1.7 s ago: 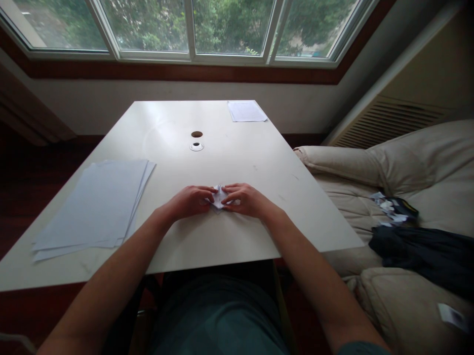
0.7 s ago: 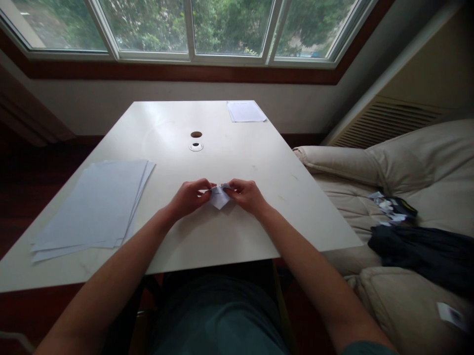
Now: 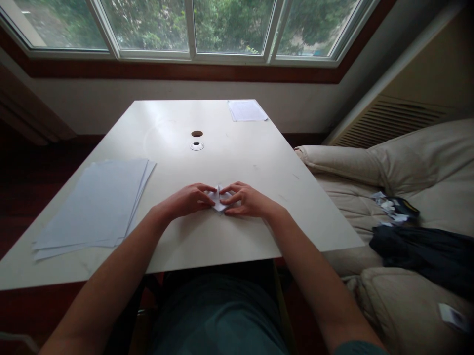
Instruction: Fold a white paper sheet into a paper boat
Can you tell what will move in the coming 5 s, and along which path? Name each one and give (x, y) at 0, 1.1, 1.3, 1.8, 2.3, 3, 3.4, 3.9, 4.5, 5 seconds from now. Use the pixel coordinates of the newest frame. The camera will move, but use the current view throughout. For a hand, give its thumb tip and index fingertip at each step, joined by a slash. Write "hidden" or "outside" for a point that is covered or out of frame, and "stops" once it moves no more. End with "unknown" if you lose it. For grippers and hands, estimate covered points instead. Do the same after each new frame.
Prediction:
folded white paper: (219, 199) (218, 198) (220, 200) (219, 201) (219, 189) (226, 187) (226, 184) stops
left hand: (211, 205)/(216, 207) (214, 200)/(214, 190) (214, 204)/(210, 194) (213, 202)/(215, 197) (216, 196)/(214, 189) (216, 200)/(213, 167) (217, 193)/(218, 174) (211, 181)/(206, 181) (207, 179)/(208, 185) (209, 180)/(210, 187)
right hand: (227, 214)/(220, 207) (224, 203)/(220, 192) (224, 205)/(227, 193) (225, 205)/(230, 200) (224, 190)/(227, 179) (235, 176)/(231, 177) (239, 172)/(235, 176) (242, 169)/(243, 168) (247, 168)/(244, 171) (246, 168)/(244, 173)

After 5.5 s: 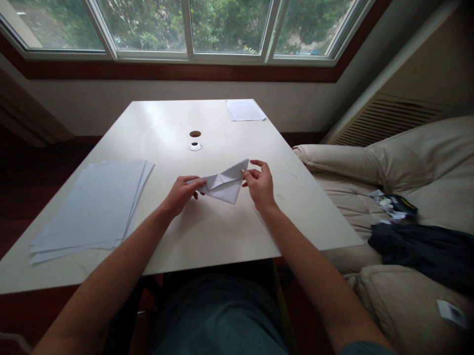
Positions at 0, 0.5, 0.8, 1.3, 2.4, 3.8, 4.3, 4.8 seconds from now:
folded white paper: (225, 183) (222, 192) (224, 194) (225, 191) (221, 190) (219, 185) (218, 183) (218, 179)
left hand: (207, 181)/(207, 188) (204, 190)/(205, 179) (206, 196)/(215, 193) (216, 202)/(221, 196) (206, 200)/(217, 189) (211, 189)/(208, 177) (203, 189)/(207, 175) (201, 189)/(207, 174)
right hand: (244, 170)/(250, 163) (240, 183)/(238, 182) (240, 184)/(238, 185) (245, 186)/(238, 186) (245, 189)/(234, 181) (238, 184)/(235, 177) (235, 182)/(234, 181) (241, 182)/(237, 181)

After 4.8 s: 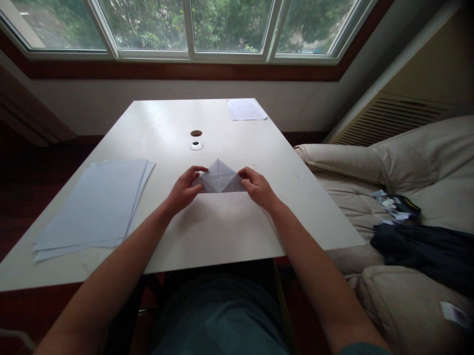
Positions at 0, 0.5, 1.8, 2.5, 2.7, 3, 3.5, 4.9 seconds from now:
folded white paper: (219, 178) (219, 179) (221, 179) (220, 183) (219, 182) (219, 184) (220, 185) (216, 198)
left hand: (202, 188)/(208, 173) (204, 186)/(208, 173) (205, 188)/(209, 175) (213, 187)/(212, 181) (213, 186)/(210, 185) (212, 188)/(209, 182) (210, 190)/(216, 172) (209, 198)/(218, 191)
right hand: (242, 181)/(238, 181) (233, 181)/(235, 180) (233, 187)/(231, 172) (232, 183)/(232, 179) (230, 185)/(231, 183) (226, 189)/(227, 184) (229, 194)/(225, 168) (226, 202)/(217, 199)

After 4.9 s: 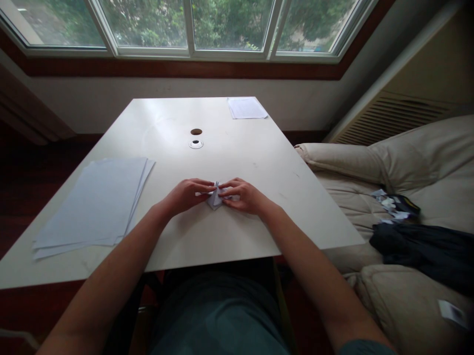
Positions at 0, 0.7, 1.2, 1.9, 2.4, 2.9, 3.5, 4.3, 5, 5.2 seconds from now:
left hand: (209, 196)/(218, 190) (210, 196)/(217, 194) (212, 198)/(217, 198) (210, 196)/(211, 199) (214, 206)/(215, 207) (209, 200)/(209, 205) (207, 205)/(213, 209) (210, 199)/(216, 200) (209, 200)/(212, 204) (208, 197)/(208, 186)

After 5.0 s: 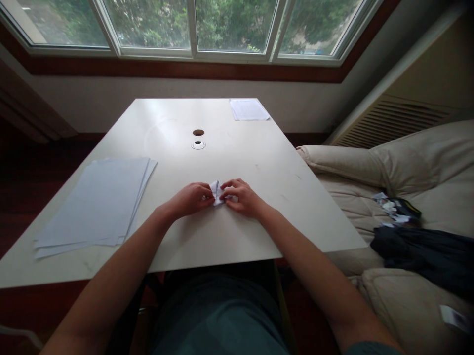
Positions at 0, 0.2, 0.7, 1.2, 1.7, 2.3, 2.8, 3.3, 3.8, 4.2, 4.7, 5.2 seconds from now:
left hand: (212, 201)/(215, 205) (211, 198)/(211, 187) (209, 196)/(211, 189) (215, 198)/(216, 189) (218, 200)/(219, 189) (211, 193)/(210, 193) (212, 194)/(220, 189) (211, 195)/(213, 196) (212, 195)/(215, 196) (212, 195)/(214, 196) stops
right hand: (227, 201)/(221, 201) (225, 200)/(221, 199) (225, 200)/(223, 179) (225, 193)/(222, 182) (225, 187)/(224, 186) (229, 190)/(230, 189) (226, 197)/(230, 197) (226, 197)/(226, 196) (225, 195)/(224, 191) (232, 194)/(233, 189) (239, 210)/(230, 206) (227, 201)/(225, 203)

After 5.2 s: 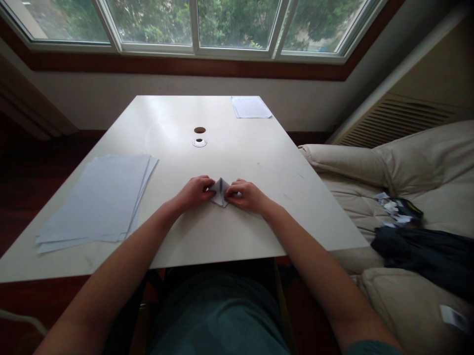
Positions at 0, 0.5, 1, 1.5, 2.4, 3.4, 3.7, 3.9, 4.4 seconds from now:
left hand: (212, 193)/(212, 195) (212, 193)/(212, 194) (213, 191)/(216, 192) (214, 190)/(218, 192) (218, 199)/(224, 195) (225, 203)/(227, 192) (223, 198)/(226, 192) (219, 187)/(218, 193) (216, 178)/(219, 178)
right hand: (228, 199)/(226, 201) (228, 196)/(226, 183) (228, 195)/(226, 188) (228, 195)/(229, 194) (230, 195)/(227, 197) (236, 195)/(227, 193) (238, 196)/(227, 190) (232, 193)/(225, 185) (227, 188)/(224, 181)

